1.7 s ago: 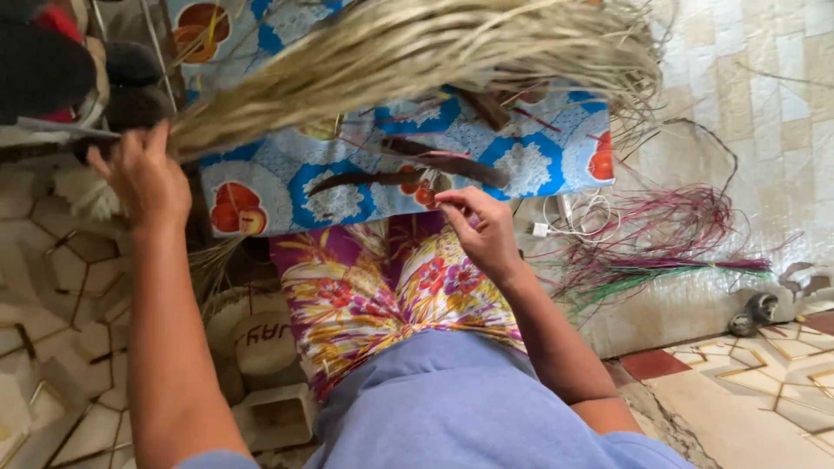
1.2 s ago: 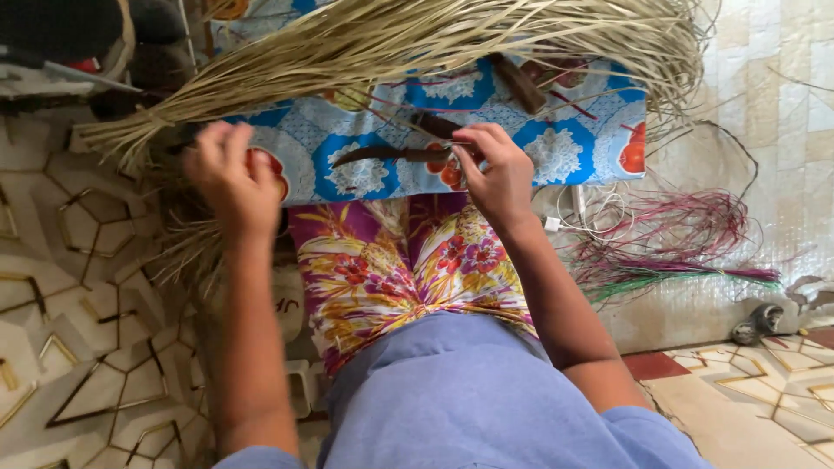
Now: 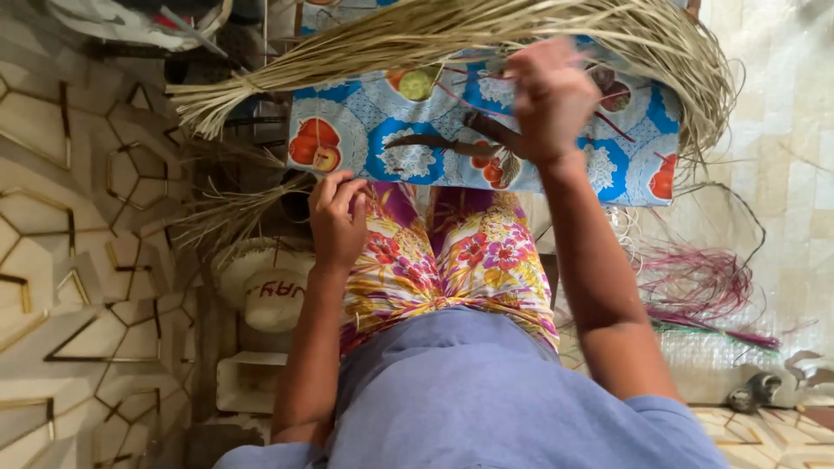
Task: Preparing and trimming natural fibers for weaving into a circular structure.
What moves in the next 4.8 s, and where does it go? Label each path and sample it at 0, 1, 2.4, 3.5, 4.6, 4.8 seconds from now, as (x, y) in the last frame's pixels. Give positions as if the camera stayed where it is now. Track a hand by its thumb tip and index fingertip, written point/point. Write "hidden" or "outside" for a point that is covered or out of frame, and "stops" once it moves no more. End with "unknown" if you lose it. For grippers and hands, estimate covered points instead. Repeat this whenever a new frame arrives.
dark flat scraping stick: (495, 132) (495, 132) (495, 132) (505, 139) (510, 239) (599, 235)
single pale fiber strip: hidden (623, 113) (581, 170) (482, 191) (575, 188) (577, 213)
left hand: (359, 190)/(365, 179) (360, 86)/(360, 48) (460, 255)/(465, 239) (416, 251)/(417, 241) (482, 288)/(481, 287) (410, 273)/(409, 275)
right hand: (538, 56)/(523, 66) (657, 101)/(639, 106) (474, 252)/(469, 248) (520, 157)/(537, 130) (499, 267)/(496, 276) (587, 255)/(586, 260)

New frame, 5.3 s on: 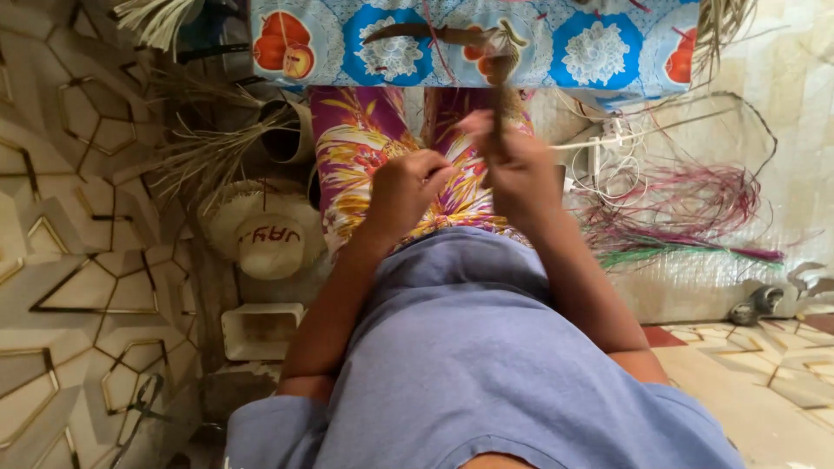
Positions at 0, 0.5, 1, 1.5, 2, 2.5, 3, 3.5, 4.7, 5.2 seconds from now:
dark flat scraping stick: (499, 111) (540, 104) (489, 129) (477, 125) (605, 64) (488, 175) (483, 173) (638, 58) (531, 77) (578, 88)
single pale fiber strip: (593, 143) (612, 96) (573, 86) (569, 86) (451, 229) (508, 178) (578, 113) (458, 236) (472, 243) (302, 108)
left hand: (451, 171)/(449, 169) (437, 177)/(434, 182) (461, 185)/(460, 186) (468, 185)/(462, 203) (435, 245)/(422, 265) (440, 190)/(442, 207) (451, 202)/(454, 219) (438, 265)/(425, 282) (464, 277)/(448, 297) (294, 229)/(312, 206)
right hand: (486, 136)/(485, 162) (505, 110)/(498, 141) (464, 139)/(471, 170) (459, 147)/(479, 176) (569, 77)/(566, 117) (455, 188)/(441, 194) (445, 176)/(466, 187) (605, 64)/(594, 105) (508, 95)/(510, 136) (542, 94)/(549, 127)

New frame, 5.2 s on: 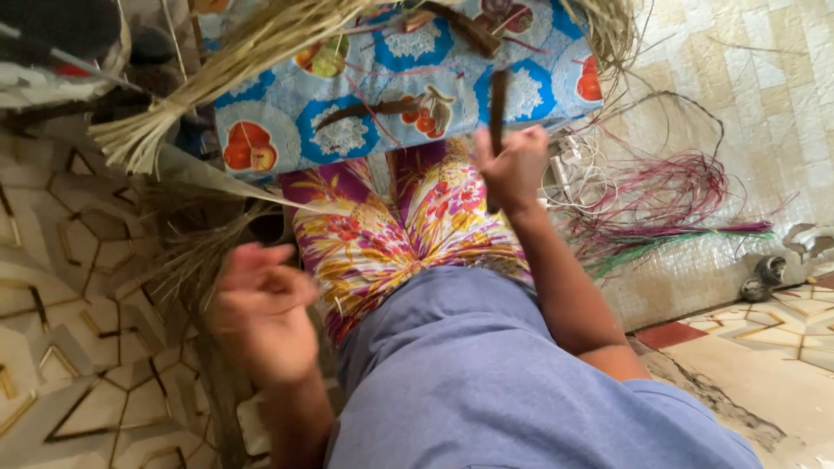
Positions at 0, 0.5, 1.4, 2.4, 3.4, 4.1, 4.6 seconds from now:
dark flat scraping stick: (496, 128) (422, 165) (487, 112) (564, 106) (404, 193) (506, 105) (443, 154)
single pale fiber strip: (267, 195) (296, 221) hidden (416, 276) (430, 162) (490, 151) (529, 144)
left hand: (260, 303)/(275, 280) (429, 227)/(425, 226) (386, 269)/(385, 287) (409, 295)/(405, 312) (416, 253)/(412, 257) (307, 238)/(305, 224) (434, 208)/(435, 205)
right hand: (472, 138)/(487, 163) (412, 182)/(437, 213) (462, 128)/(475, 142) (529, 101)/(525, 137) (385, 207)/(416, 224) (480, 111)/(489, 139) (420, 166)/(451, 194)

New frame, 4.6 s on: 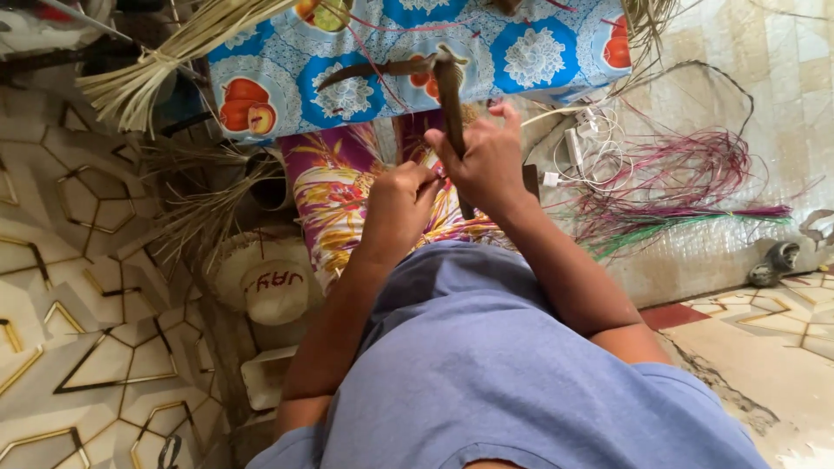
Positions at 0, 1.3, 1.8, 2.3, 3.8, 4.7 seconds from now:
dark flat scraping stick: (452, 124) (502, 121) (441, 208) (532, 58) (429, 110) (439, 106)
single pale fiber strip: (547, 115) (422, 159) (511, 122) hidden (487, 110) (497, 104)
left hand: (440, 182)/(442, 179) (374, 237)/(379, 244) (416, 234)/(420, 240) (381, 259)/(374, 276) (372, 200)/(370, 194) (418, 237)/(415, 247)
right hand: (427, 136)/(460, 168) (466, 121)/(471, 119) (410, 201)/(441, 218) (505, 67)/(521, 105) (418, 127)/(450, 148) (426, 123)/(453, 143)

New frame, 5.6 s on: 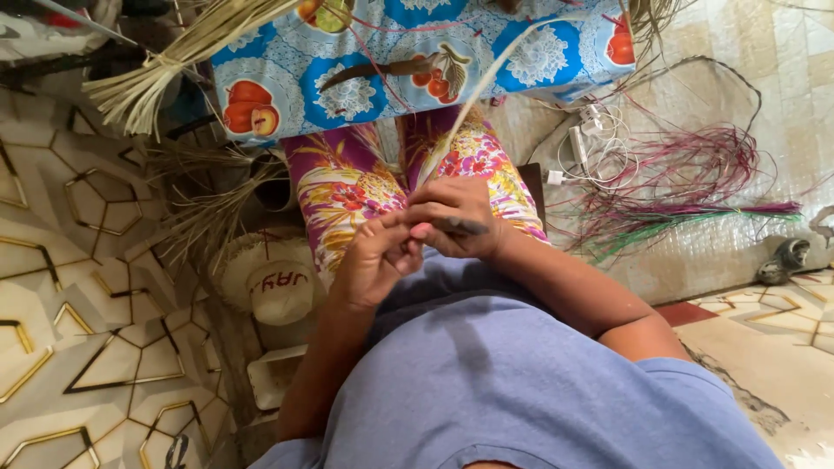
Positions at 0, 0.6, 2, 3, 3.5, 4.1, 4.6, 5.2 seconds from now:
dark flat scraping stick: (461, 227) (536, 57) (495, 78) (447, 89) (494, 80) (488, 241) (467, 98) (481, 77)
single pale fiber strip: (472, 102) (421, 250) hidden (308, 263) (413, 125) (287, 321) (290, 331) (363, 221)
left hand: (410, 227)/(420, 219) (415, 261)/(412, 279) (330, 235)/(333, 236) (412, 244)/(406, 257) (378, 231)/(377, 248) (415, 216)/(421, 214) (418, 227)/(419, 236) (400, 235)/(398, 241)
right hand: (411, 233)/(401, 224) (497, 67)/(520, 102) (477, 87)/(490, 121) (446, 97)/(463, 131) (466, 105)/(482, 117) (410, 228)/(402, 212) (431, 116)/(454, 148) (446, 128)/(463, 148)

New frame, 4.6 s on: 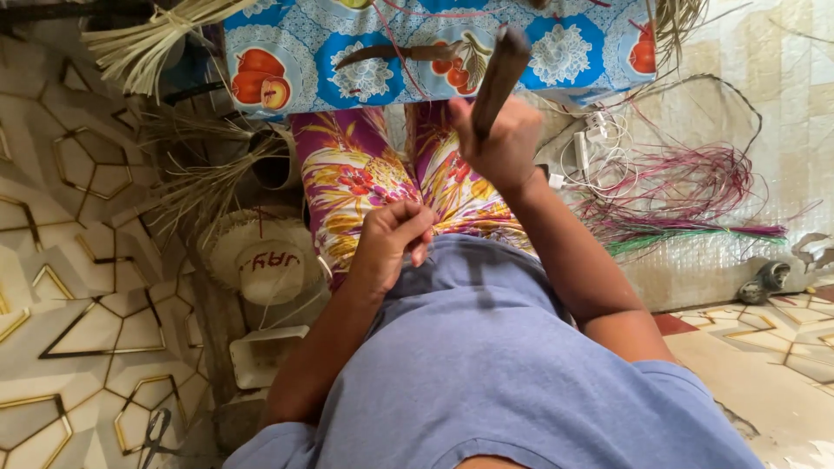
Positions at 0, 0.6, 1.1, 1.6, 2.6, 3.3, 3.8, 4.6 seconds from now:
dark flat scraping stick: (496, 89) (513, 68) (408, 136) (478, 57) (537, 16) (452, 232) (503, 73) (445, 106)
single pale fiber strip: (293, 310) (378, 204) (448, 117) (287, 313) (418, 133) (422, 114) (399, 261) (404, 131)
left hand: (432, 215)/(432, 225) (412, 222)/(409, 228) (424, 210)/(425, 214) (407, 242)/(403, 255) (366, 235)/(365, 244) (395, 210)/(405, 202) (397, 239)/(393, 246) (398, 177)/(402, 175)
right hand: (458, 103)/(477, 139) (471, 117)/(486, 140) (409, 162)/(438, 183) (465, 71)/(465, 99) (507, 26)/(518, 67) (386, 223)/(382, 207) (458, 88)/(473, 119) (406, 143)/(407, 151)

